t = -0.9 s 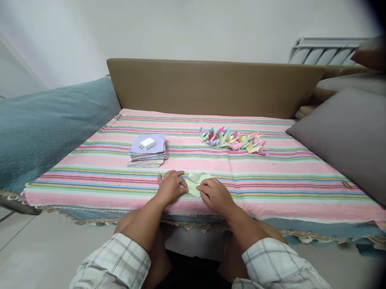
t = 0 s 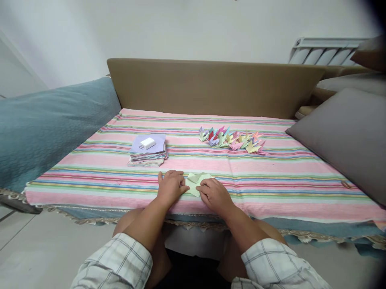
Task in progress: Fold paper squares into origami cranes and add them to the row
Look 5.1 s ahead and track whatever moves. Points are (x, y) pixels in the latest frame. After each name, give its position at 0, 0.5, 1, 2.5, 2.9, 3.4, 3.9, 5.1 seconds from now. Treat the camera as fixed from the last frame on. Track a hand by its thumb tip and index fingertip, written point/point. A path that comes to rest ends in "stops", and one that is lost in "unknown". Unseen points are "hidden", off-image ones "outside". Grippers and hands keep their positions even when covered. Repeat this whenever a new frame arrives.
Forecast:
left hand: (187, 187)/(183, 187) (195, 199)/(199, 189) (185, 199)/(184, 190) (197, 209)/(203, 194) (199, 211)/(205, 195) (200, 211)/(206, 196) (203, 210)/(209, 195) (203, 211)/(210, 195)
right hand: (201, 191)/(196, 190) (201, 191)/(198, 192) (201, 191)/(197, 193) (211, 189)/(208, 183) (211, 189)/(207, 182) (211, 179)/(211, 180) stops

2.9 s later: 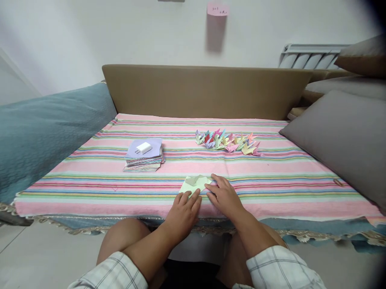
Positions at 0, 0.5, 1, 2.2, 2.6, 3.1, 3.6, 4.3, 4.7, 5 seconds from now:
right hand: (209, 193)/(205, 185) (208, 182)/(208, 183) (208, 183)/(208, 184) (207, 181)/(207, 182) (206, 183)/(207, 185) (204, 183)/(207, 186) (204, 184)/(206, 187) (217, 184)/(212, 179) (209, 183)/(206, 183) (204, 183)/(208, 187)

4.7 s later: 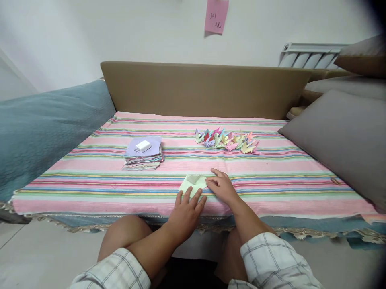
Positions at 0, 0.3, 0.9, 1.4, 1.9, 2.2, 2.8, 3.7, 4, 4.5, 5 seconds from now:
right hand: (208, 181)/(205, 181) (203, 181)/(207, 185) (204, 182)/(206, 185) (212, 183)/(210, 179) (210, 177)/(205, 174) (209, 176)/(204, 179) (209, 179)/(200, 173) (203, 187)/(195, 176) (202, 190)/(194, 187) (201, 189)/(196, 188) (201, 182)/(194, 184)

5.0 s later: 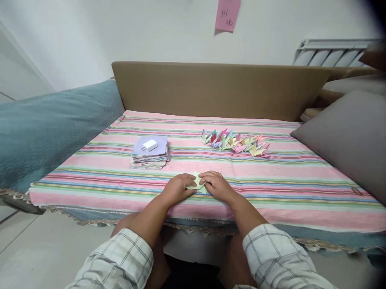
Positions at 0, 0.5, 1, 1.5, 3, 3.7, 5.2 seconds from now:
left hand: (196, 191)/(197, 187) (194, 190)/(194, 189) (190, 186)/(188, 188) (189, 186)/(184, 190) (178, 194)/(184, 191) (185, 187)/(184, 191) (194, 202)/(199, 190)
right hand: (208, 184)/(200, 185) (208, 184)/(200, 184) (201, 182)/(200, 185) (198, 184)/(200, 184) (198, 185)/(200, 184) (197, 183)/(200, 184) (203, 183)/(202, 180)

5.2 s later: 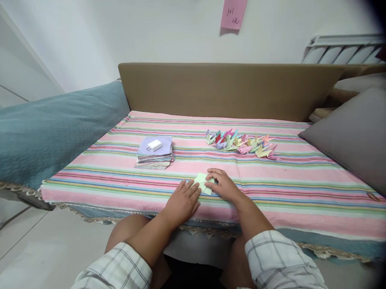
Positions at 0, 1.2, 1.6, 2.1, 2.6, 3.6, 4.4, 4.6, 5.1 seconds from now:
left hand: (199, 202)/(203, 191) (207, 215)/(209, 191) (207, 215)/(209, 191) (208, 214)/(209, 191) (207, 214)/(210, 190) (200, 211)/(204, 191) (196, 208)/(194, 186) (190, 192)/(189, 184) (189, 185)/(185, 188)
right hand: (207, 184)/(206, 181) (212, 183)/(212, 187) (212, 184)/(213, 185) (220, 184)/(215, 182) (211, 185)/(210, 174) (201, 207)/(200, 184) (201, 210)/(197, 191) (198, 207)/(197, 189) (198, 208)/(196, 189)

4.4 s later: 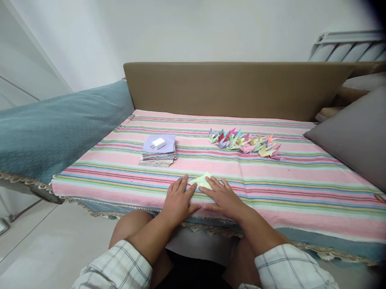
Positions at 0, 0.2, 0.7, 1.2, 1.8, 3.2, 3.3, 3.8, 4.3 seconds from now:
left hand: (199, 205)/(196, 183) (192, 190)/(191, 182) (191, 183)/(188, 186) (182, 183)/(185, 176) (198, 202)/(206, 185) (202, 204)/(208, 185) (202, 204)/(206, 183) (195, 210)/(203, 187) (187, 204)/(187, 183)

